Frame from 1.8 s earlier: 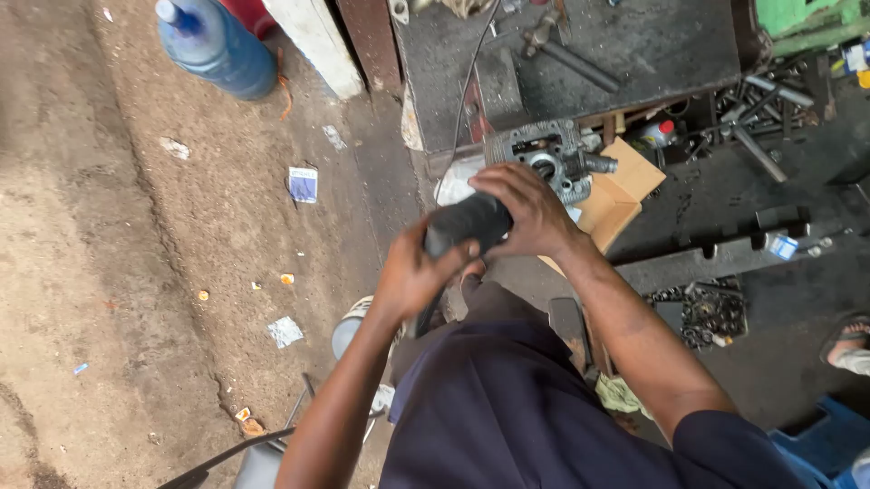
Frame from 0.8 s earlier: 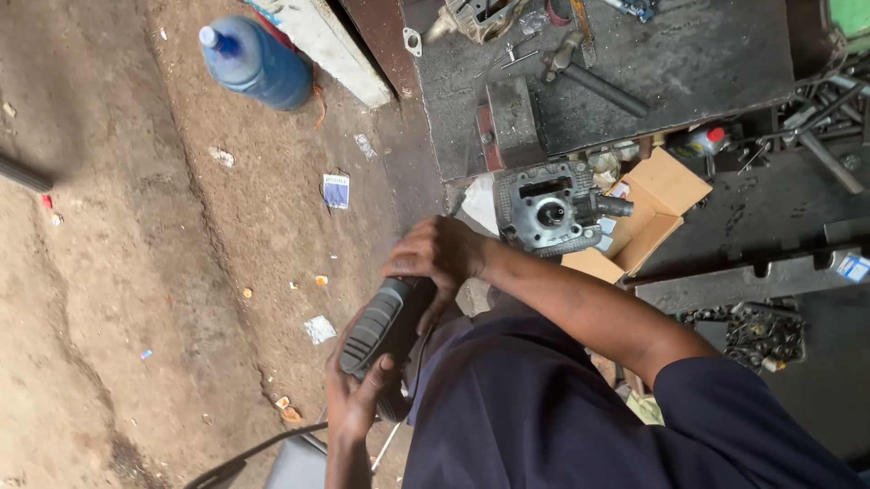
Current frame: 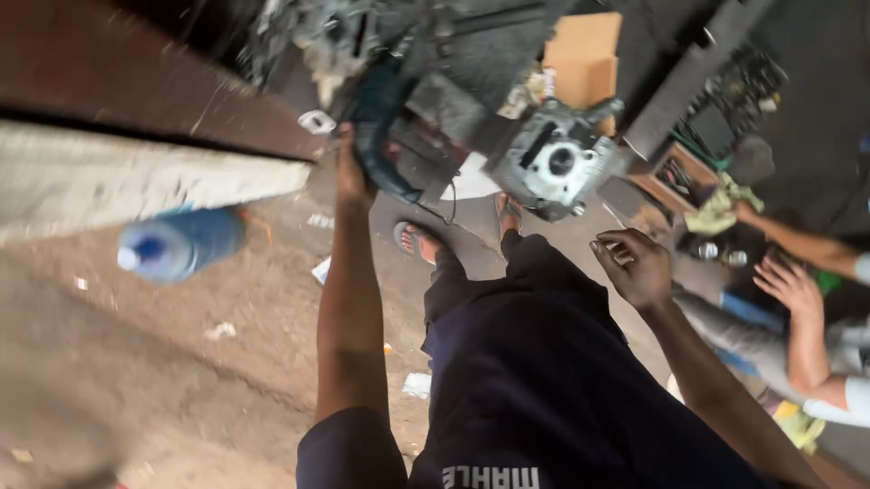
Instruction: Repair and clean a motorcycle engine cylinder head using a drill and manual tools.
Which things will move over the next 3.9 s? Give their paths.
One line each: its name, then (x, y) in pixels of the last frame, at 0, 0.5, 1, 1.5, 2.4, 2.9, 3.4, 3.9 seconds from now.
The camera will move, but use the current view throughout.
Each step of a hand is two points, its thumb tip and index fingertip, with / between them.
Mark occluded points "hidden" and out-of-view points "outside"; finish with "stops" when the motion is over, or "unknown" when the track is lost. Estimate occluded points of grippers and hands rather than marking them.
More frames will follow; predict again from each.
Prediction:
finned cylinder head with intake pipe: (557, 159) (528, 184) (555, 140) (557, 136) (594, 89) (585, 69) (588, 88) (572, 89)
left hand: (343, 127)/(373, 129) (546, 191)/(493, 135) (574, 175)/(540, 92) (570, 175)/(541, 103) (552, 166)/(526, 101) (550, 164)/(515, 108) (553, 183)/(527, 131) (546, 168)/(508, 125)
right hand: (596, 249)/(601, 241) (585, 192)/(557, 203) (613, 185)/(606, 205) (597, 154)/(582, 147) (596, 143)/(622, 87) (592, 132)/(615, 71) (586, 153)/(621, 96) (581, 146)/(604, 92)

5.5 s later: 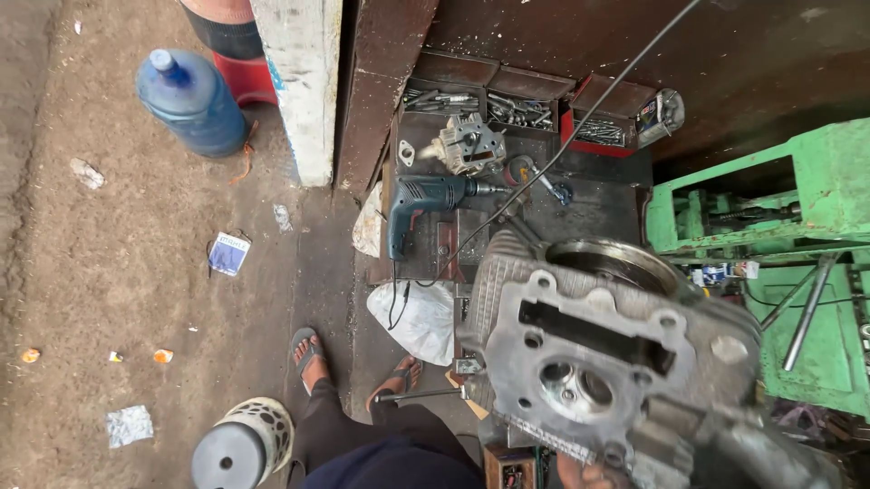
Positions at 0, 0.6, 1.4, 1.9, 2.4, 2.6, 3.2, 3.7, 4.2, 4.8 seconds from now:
finned cylinder head with intake pipe: hidden hidden (658, 373) (566, 349) (527, 325) (507, 317) (490, 323) (498, 313) stops
thin metal scraper tool: hidden hidden hidden hidden hidden hidden hidden hidden (503, 226) (540, 271)
left hand: (264, 472)/(248, 451) (244, 480)/(228, 465) outside/(229, 487) (273, 414)/(258, 415) (459, 212)/(459, 202) (468, 201)/(465, 202) (459, 200)/(460, 191) (455, 151)/(458, 133) (503, 232)/(507, 244) (532, 257)/(533, 254)

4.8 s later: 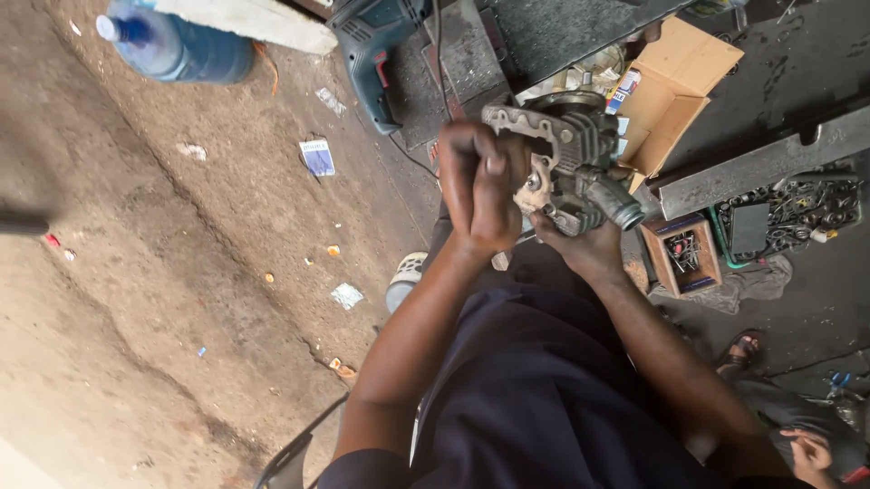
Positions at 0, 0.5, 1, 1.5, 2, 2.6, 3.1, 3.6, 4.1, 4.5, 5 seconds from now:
thin metal scraper tool: (514, 166) (519, 163) (523, 167) (526, 170) hidden hidden hidden (539, 178) hidden hidden hidden
left hand: (494, 152)/(493, 147) (495, 146)/(497, 143) (500, 170)/(506, 164) (497, 161)/(506, 158) (517, 169)/(530, 162) (508, 161)/(516, 157) (527, 143)/(532, 139) (528, 166)/(541, 166) (540, 178)/(551, 180) (530, 175)/(543, 182) (525, 183)/(538, 190)
right hand: (536, 223)/(551, 189) (532, 225)/(554, 189) (530, 223)/(553, 191) (529, 225)/(554, 189) (532, 225)/(554, 189) (529, 227)/(557, 189) (530, 228)/(558, 186) (529, 223)/(571, 180) (531, 221)/(572, 176) (528, 223)/(569, 177) (529, 225)/(552, 187)

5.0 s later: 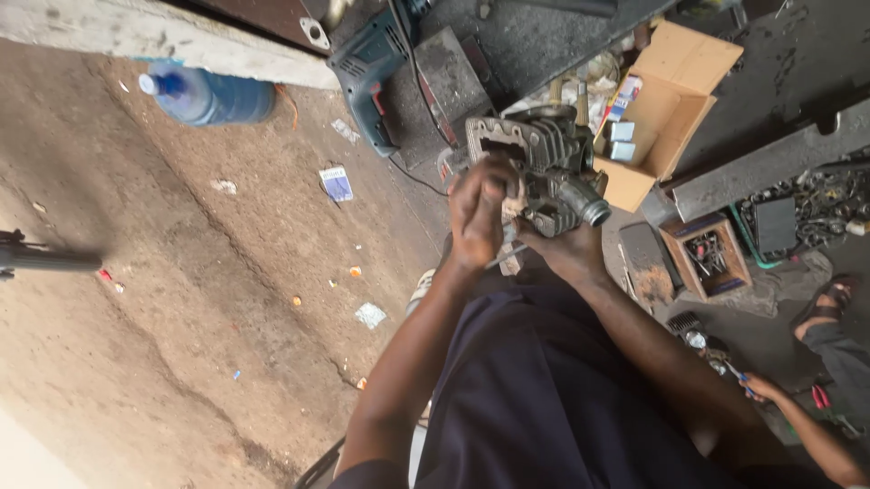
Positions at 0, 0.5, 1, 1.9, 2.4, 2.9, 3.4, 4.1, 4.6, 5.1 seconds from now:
finned cylinder head with intake pipe: (538, 171) (535, 166) (533, 170) (533, 170) (531, 165) (530, 161) (538, 164) (535, 145) (553, 136) (561, 136)
thin metal scraper tool: hidden hidden hidden hidden (501, 177) hidden hidden hidden (505, 188) (519, 202)
left hand: (490, 185)/(509, 192) (488, 186)/(508, 187) (483, 189)/(499, 197) (488, 194)/(502, 189) (493, 175)/(501, 167) (485, 173)/(495, 166) (490, 176)/(500, 169) (545, 203)/(542, 197) (537, 228)/(530, 203) (550, 255)/(551, 234)
right hand: (516, 227)/(535, 189) (523, 223)/(546, 181) (512, 226)/(537, 183) (512, 226)/(537, 185) (514, 225)/(535, 186) (514, 224)/(535, 186) (515, 218)/(535, 183) (539, 214)/(550, 179) (549, 210)/(574, 169) (575, 203)/(581, 194)

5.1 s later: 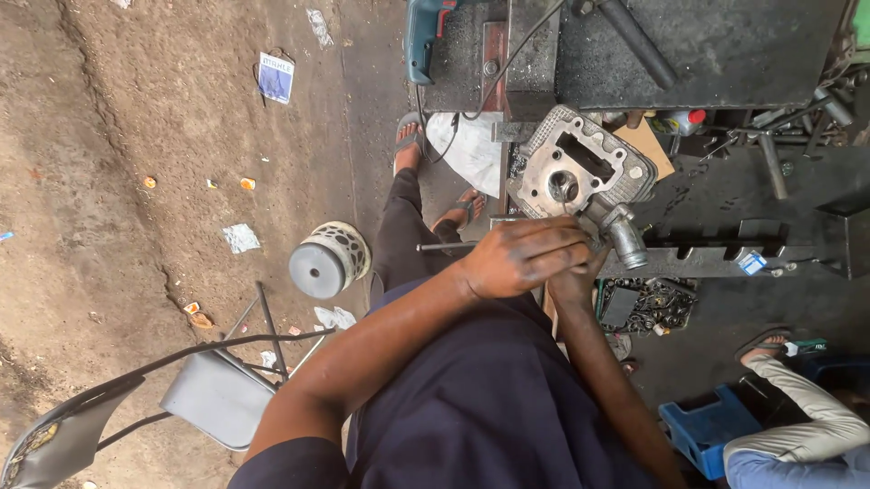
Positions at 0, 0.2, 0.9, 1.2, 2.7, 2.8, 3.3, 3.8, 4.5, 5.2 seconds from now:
thin metal scraper tool: (567, 209) (570, 207) (563, 205) (565, 207) (568, 199) (566, 196) (541, 189) (545, 194) (553, 205) (557, 200)
left hand: (568, 269)/(585, 251) (567, 265)/(583, 247) (571, 260)/(580, 240) (570, 263)/(585, 255) (542, 220)/(560, 208) (543, 231)/(557, 223) (528, 213)/(504, 210) (521, 222)/(520, 207) (532, 253)/(556, 244) (541, 255)/(561, 245)
right hand: (563, 235)/(569, 229) (561, 235)/(572, 226) (543, 241)/(565, 219) (582, 241)/(574, 225) (539, 232)/(578, 201) (539, 230)/(578, 201) (539, 224)/(584, 197) (542, 226)/(590, 197) (545, 234)/(589, 203) (548, 233)/(591, 201)

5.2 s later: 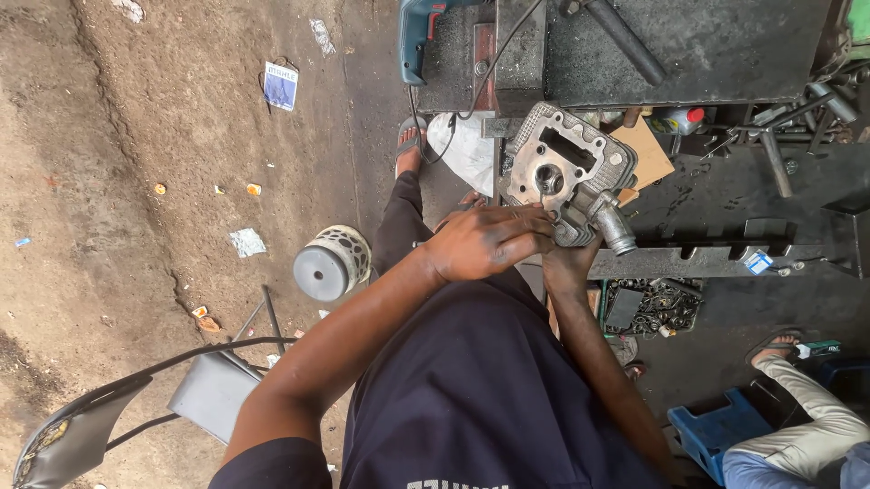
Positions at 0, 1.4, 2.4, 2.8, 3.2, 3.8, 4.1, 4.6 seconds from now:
thin metal scraper tool: (541, 197) (540, 193) (547, 167) (541, 163) (559, 181) (566, 177) (560, 165) (559, 163)
left hand: (526, 252)/(545, 241) (512, 233)/(531, 227) (540, 185)/(567, 169) (512, 160)/(520, 150) (520, 206)/(553, 191) (539, 191)/(559, 180) (529, 188)/(555, 179) (534, 181)/(558, 165)
right hand: (538, 232)/(580, 200) (530, 231)/(564, 199) (527, 221)/(554, 197) (524, 217)/(552, 193) (524, 220)/(557, 194) (565, 213)/(544, 197) (555, 213)/(549, 194) (528, 213)/(545, 190)

